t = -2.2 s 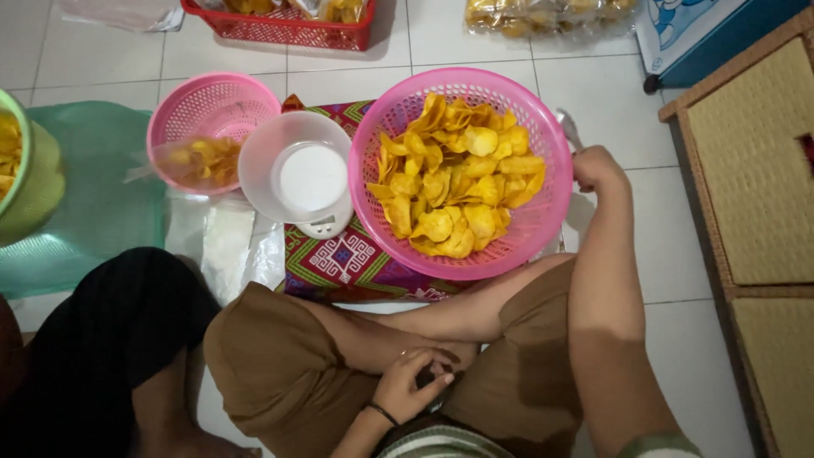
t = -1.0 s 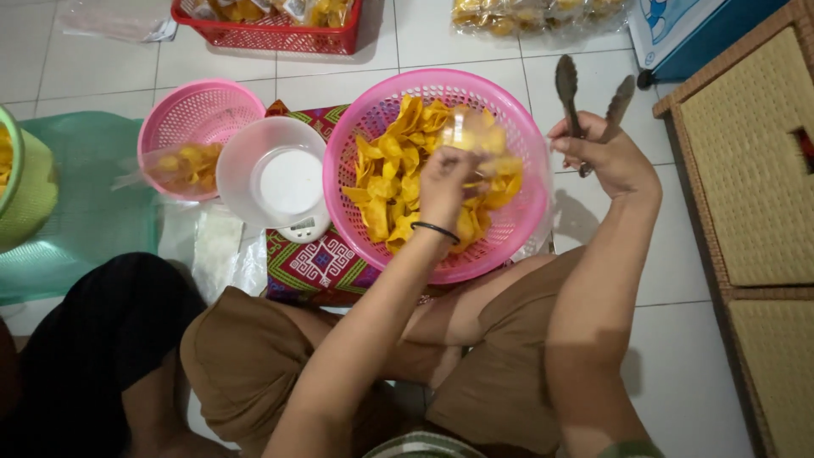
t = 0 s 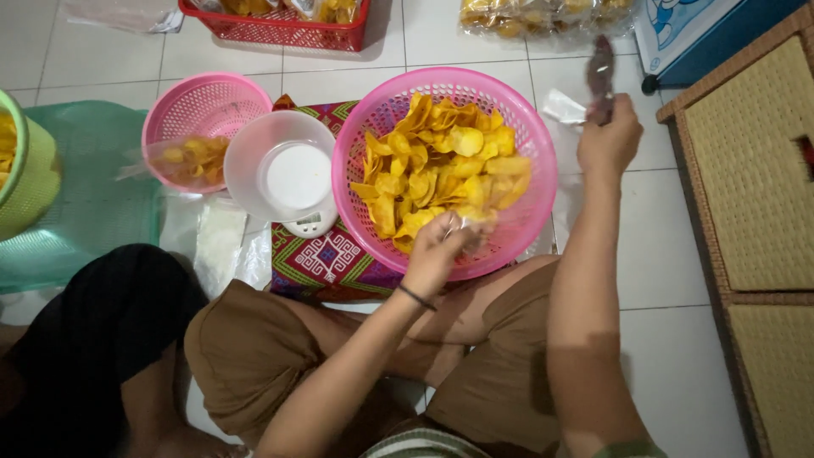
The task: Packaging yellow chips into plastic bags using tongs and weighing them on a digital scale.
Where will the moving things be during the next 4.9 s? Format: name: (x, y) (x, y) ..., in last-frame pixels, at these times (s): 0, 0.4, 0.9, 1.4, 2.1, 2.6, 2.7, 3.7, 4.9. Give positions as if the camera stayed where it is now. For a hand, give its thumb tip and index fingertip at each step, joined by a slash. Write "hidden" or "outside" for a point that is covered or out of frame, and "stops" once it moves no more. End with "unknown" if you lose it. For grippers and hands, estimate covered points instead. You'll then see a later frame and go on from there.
metal tongs: (600, 84) (553, 137) (605, 95) (417, 237) (490, 163) (481, 200) (483, 217) (525, 222) (568, 220)
clear plastic bag: (490, 204) (458, 218) (422, 225) (411, 265) (418, 188) (416, 179) (412, 183) (454, 203) (427, 185)
left hand: (479, 232)/(463, 245) (443, 263)/(422, 269) (427, 278)/(407, 275) (422, 297)/(427, 291) (390, 201)/(386, 196) (365, 174)/(373, 162) (367, 176)/(370, 161) (389, 224)/(398, 212) (348, 181)/(363, 172)
right hand: (600, 108)/(601, 106) (543, 166)/(549, 166) (573, 112)/(576, 127) (444, 273)/(426, 246) (455, 166)/(460, 165) (470, 196)/(452, 180) (469, 215)/(452, 199) (535, 211)/(502, 208) (531, 207)/(536, 206)

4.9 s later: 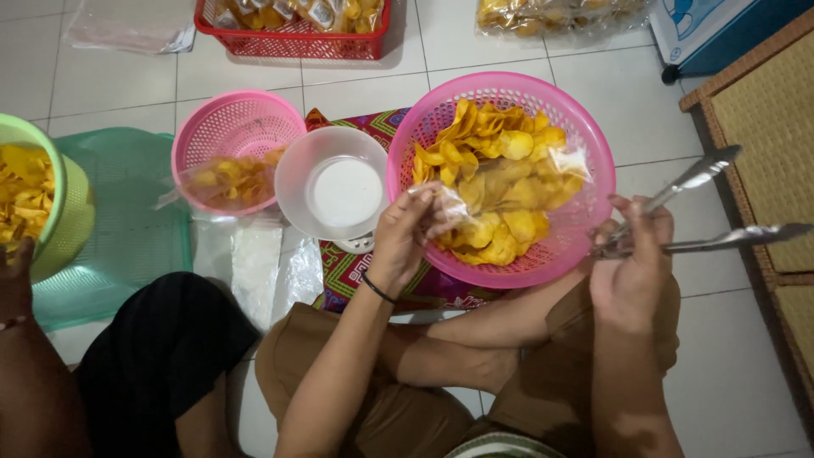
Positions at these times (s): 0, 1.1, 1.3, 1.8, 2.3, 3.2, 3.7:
metal tongs: (680, 219) (535, 246) (550, 244) (504, 251) (489, 264) (478, 260) (465, 243)
clear plastic bag: (515, 193) (476, 187) (500, 201) (467, 247) (422, 235) (402, 189) (428, 209)
left hand: (427, 195)/(438, 184) (471, 227)/(473, 213) (483, 246)/(485, 238) (495, 257)/(501, 222) (422, 201)/(430, 195) (429, 203)/(436, 189) (436, 212)/(445, 197)
right hand: (635, 208)/(638, 206) (520, 254)/(495, 237) (547, 237)/(509, 226) (492, 269)/(497, 265) (507, 305)/(491, 252) (503, 283)/(498, 286) (505, 279)/(493, 270)

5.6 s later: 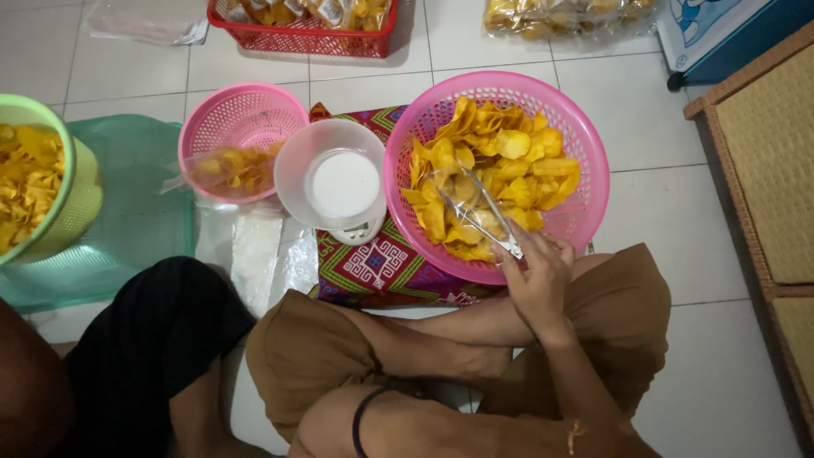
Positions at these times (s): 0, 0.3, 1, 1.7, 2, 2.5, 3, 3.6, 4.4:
metal tongs: (483, 214) (484, 216) (500, 267) (556, 225) (547, 225) (535, 225) (642, 220) (626, 238) (592, 222)
clear plastic bag: (473, 210) (474, 212) (486, 255) (439, 181) (442, 183) (443, 185) (442, 188) (458, 195) (460, 200)
yellow chip: hidden hidden hidden hidden hidden hidden (542, 185) (509, 198) (485, 198)
right hand: (492, 250)/(505, 220) (493, 250)/(506, 219) (509, 289)/(510, 255) (567, 238)/(587, 225) (557, 242)/(574, 217) (545, 230)/(556, 221) (683, 238)/(694, 230) (666, 256)/(686, 242) (642, 241)/(646, 225)

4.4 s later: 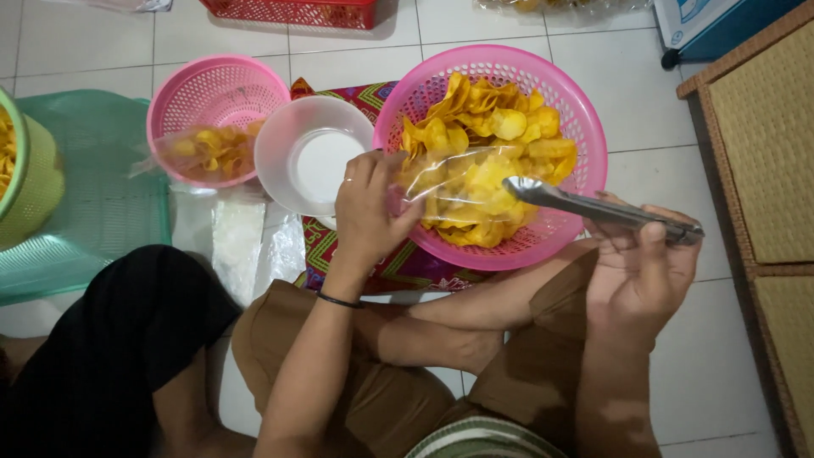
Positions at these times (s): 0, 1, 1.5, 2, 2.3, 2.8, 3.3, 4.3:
metal tongs: (600, 210) (518, 237) (638, 227) (633, 224) (611, 240) (573, 237) (618, 202) (581, 191)
clear plastic bag: (460, 186) (480, 219) (507, 198) (509, 200) (497, 217) (494, 216) (381, 132) (411, 134)
yellow chip: (488, 183) (448, 216) (449, 196) (447, 197) (437, 212) (440, 206) (352, 176) (362, 182)
left hand: (419, 199)/(401, 155) (456, 230)/(445, 164) (408, 178)/(421, 151) (412, 177)/(415, 164) (473, 239)/(405, 156) (455, 211)/(439, 166) (373, 165)/(357, 136) (383, 166)/(371, 155)
right hand: (652, 230)/(655, 212) (538, 263)/(563, 240) (686, 262)/(724, 239) (681, 257)/(711, 233) (662, 276)/(692, 248) (610, 270)/(642, 244) (642, 217)/(675, 197) (610, 200)/(625, 191)

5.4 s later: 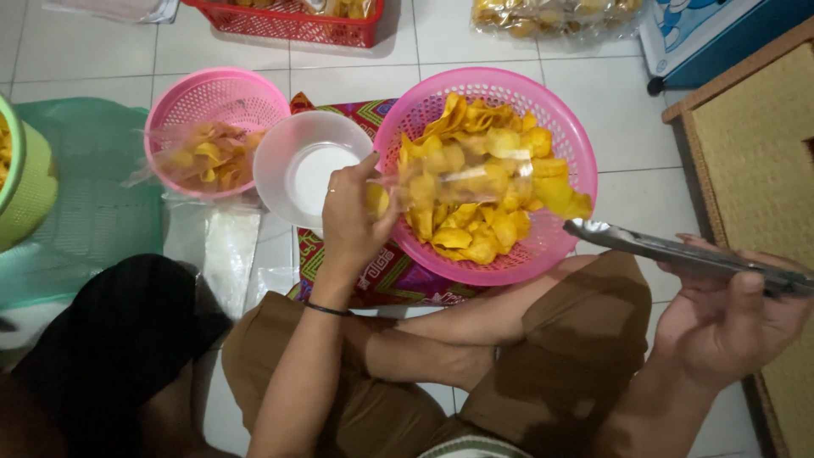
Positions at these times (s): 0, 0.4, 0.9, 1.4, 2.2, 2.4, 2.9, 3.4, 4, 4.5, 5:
metal tongs: (687, 256) (655, 256) (579, 256) (572, 256) (644, 238) (574, 235) (520, 226) (529, 227) (700, 232) (673, 210) (489, 222)
clear plastic bag: (452, 181) (469, 217) (490, 240) (485, 230) (329, 123) (314, 116) (352, 116) (371, 122) (446, 173) (434, 164) (371, 134)
yellow chip: (376, 198) (404, 210) hidden hidden hidden hidden hidden hidden hidden hidden hidden
yellow chip: (562, 198) (523, 222) (468, 231) (443, 216) hidden hidden hidden hidden hidden hidden hidden
left hand: (396, 192)/(374, 152) (424, 217)/(406, 163) (439, 229)/(432, 182) (448, 225)/(434, 179) (378, 182)/(377, 154) (362, 175)/(355, 151) (386, 182)/(367, 157) (390, 186)/(371, 161) (408, 214)/(397, 172) (394, 212)/(387, 174) (381, 180)/(356, 153)
right hand: (749, 275)/(756, 261) (703, 263)/(720, 249) (606, 266)/(633, 253) (608, 277)/(637, 262) (680, 258)/(716, 251) (592, 250)/(614, 235) (518, 237)/(536, 223) (536, 233)/(554, 220) (769, 269)/(770, 252) (719, 254)/(737, 236) (502, 233)/(518, 214)

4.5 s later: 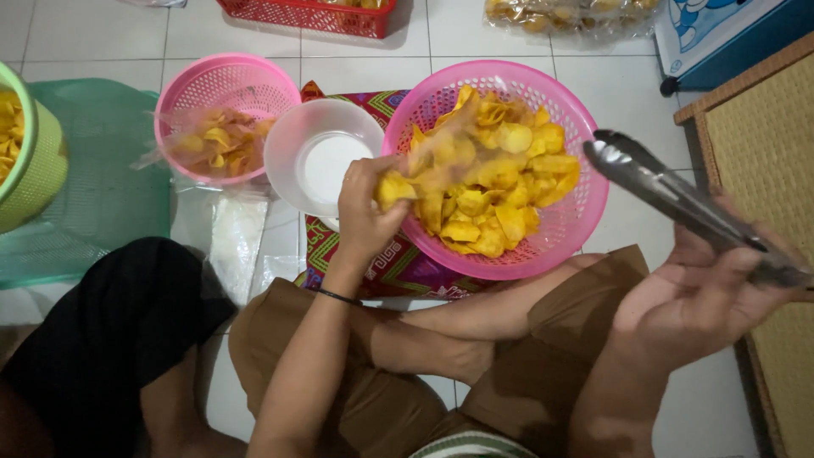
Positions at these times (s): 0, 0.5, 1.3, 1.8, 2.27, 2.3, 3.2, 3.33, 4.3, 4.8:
metal tongs: (689, 207) (498, 216) (491, 217) (534, 211) (603, 210) (603, 211) (469, 204) (465, 202) (503, 196) (499, 194)
clear plastic bag: (445, 155) (383, 122) (396, 124) (399, 122) (399, 123) (399, 122) (405, 127) (405, 126) (399, 126) (397, 121)
left hand: (403, 202)/(398, 163) (391, 169)/(366, 141) (398, 173)/(375, 146) (398, 173)/(377, 146) (396, 177)/(379, 148) (397, 178)/(379, 149) (398, 174)/(376, 147) (397, 174)/(376, 147) (395, 173)/(373, 147) (392, 171)/(369, 145)
right hand: (735, 253)/(755, 236) (511, 227)/(527, 208) (505, 218)/(518, 208) (559, 212)/(574, 206) (640, 220)/(650, 216) (640, 220)/(651, 216) (475, 216)/(487, 195) (472, 215)/(481, 194) (514, 200)/(527, 191) (515, 201)/(532, 191)

